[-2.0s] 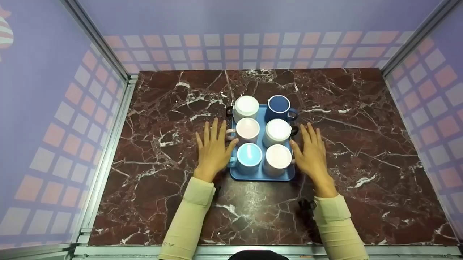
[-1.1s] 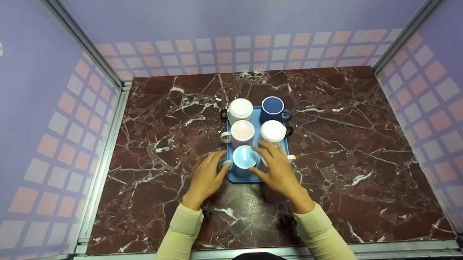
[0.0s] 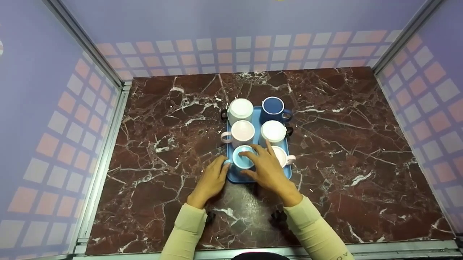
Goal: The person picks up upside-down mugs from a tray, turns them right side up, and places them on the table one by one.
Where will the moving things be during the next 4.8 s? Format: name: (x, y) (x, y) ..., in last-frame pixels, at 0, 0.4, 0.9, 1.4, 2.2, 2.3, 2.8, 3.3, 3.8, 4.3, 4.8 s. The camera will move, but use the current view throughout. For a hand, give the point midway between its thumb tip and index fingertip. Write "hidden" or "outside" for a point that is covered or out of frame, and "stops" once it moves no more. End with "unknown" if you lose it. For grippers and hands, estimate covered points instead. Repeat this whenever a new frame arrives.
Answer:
light blue mug: (245, 160) (244, 160) (247, 157) (250, 152) (265, 148) (265, 149) (267, 149) (266, 150) (267, 153) (266, 157) (267, 158)
left hand: (227, 161) (227, 158) (226, 157) (228, 154) (243, 147) (244, 147) (245, 147) (245, 148) (243, 155) (246, 158) (246, 162)
right hand: (238, 160) (239, 159) (243, 150) (248, 150) (263, 145) (263, 145) (264, 147) (262, 148) (263, 147) stops

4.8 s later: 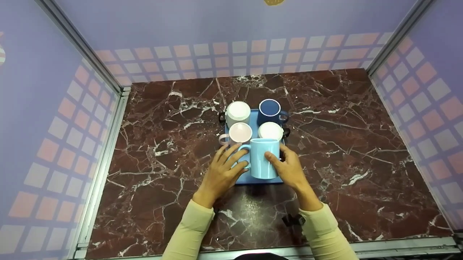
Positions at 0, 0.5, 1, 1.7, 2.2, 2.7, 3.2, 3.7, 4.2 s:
left hand: (244, 163) (244, 163) (242, 161) (242, 157) (241, 154) stops
right hand: (263, 146) (273, 140) (268, 149) (260, 156) (261, 155) (263, 154) (263, 153) (262, 154) (272, 155)

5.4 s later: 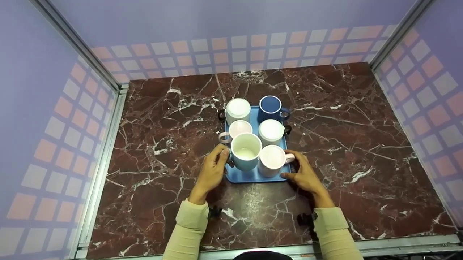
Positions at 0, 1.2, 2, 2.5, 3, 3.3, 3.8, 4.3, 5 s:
light blue mug: (246, 152) (192, 121) (179, 118) stops
left hand: (227, 150) (184, 132) (176, 127) (177, 125) (177, 123) (177, 123) (172, 127) (179, 133) (205, 144)

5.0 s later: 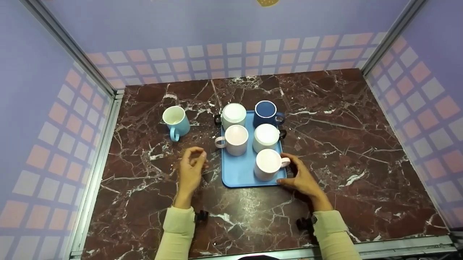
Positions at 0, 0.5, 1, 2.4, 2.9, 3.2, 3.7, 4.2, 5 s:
pale pink mug: (268, 165) (268, 165) (268, 165) (268, 164) (269, 164) (268, 164) (268, 164) (266, 161) (257, 157)
left hand: (202, 149) (226, 160) (244, 164) (262, 162) (264, 163) (264, 163) (264, 163) (262, 160) (254, 156)
right hand: (277, 165) (280, 163) (282, 160) (281, 158) (281, 159) (281, 159) (281, 159) (280, 156) (272, 152)

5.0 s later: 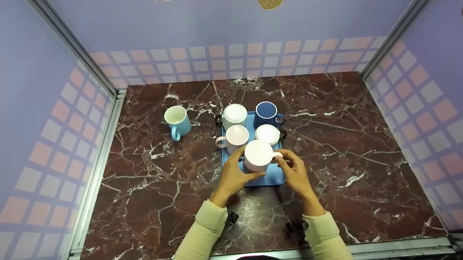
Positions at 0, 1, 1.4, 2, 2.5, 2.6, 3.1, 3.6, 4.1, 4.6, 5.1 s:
left hand: (255, 156) (252, 156) (253, 157) (246, 160) (245, 160) (245, 160) (248, 162) (250, 163) (251, 161) (251, 159) (249, 155)
right hand: (272, 152) (270, 155) (271, 156) (272, 154) (273, 155) (274, 155) (275, 155) (275, 156) (276, 157) (275, 155) (273, 166)

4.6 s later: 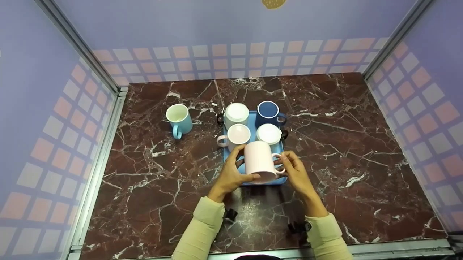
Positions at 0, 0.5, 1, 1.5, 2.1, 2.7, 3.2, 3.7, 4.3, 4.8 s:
right hand: (277, 154) (274, 165) (274, 168) (274, 165) (275, 161) (275, 158) (272, 156) (272, 158) stops

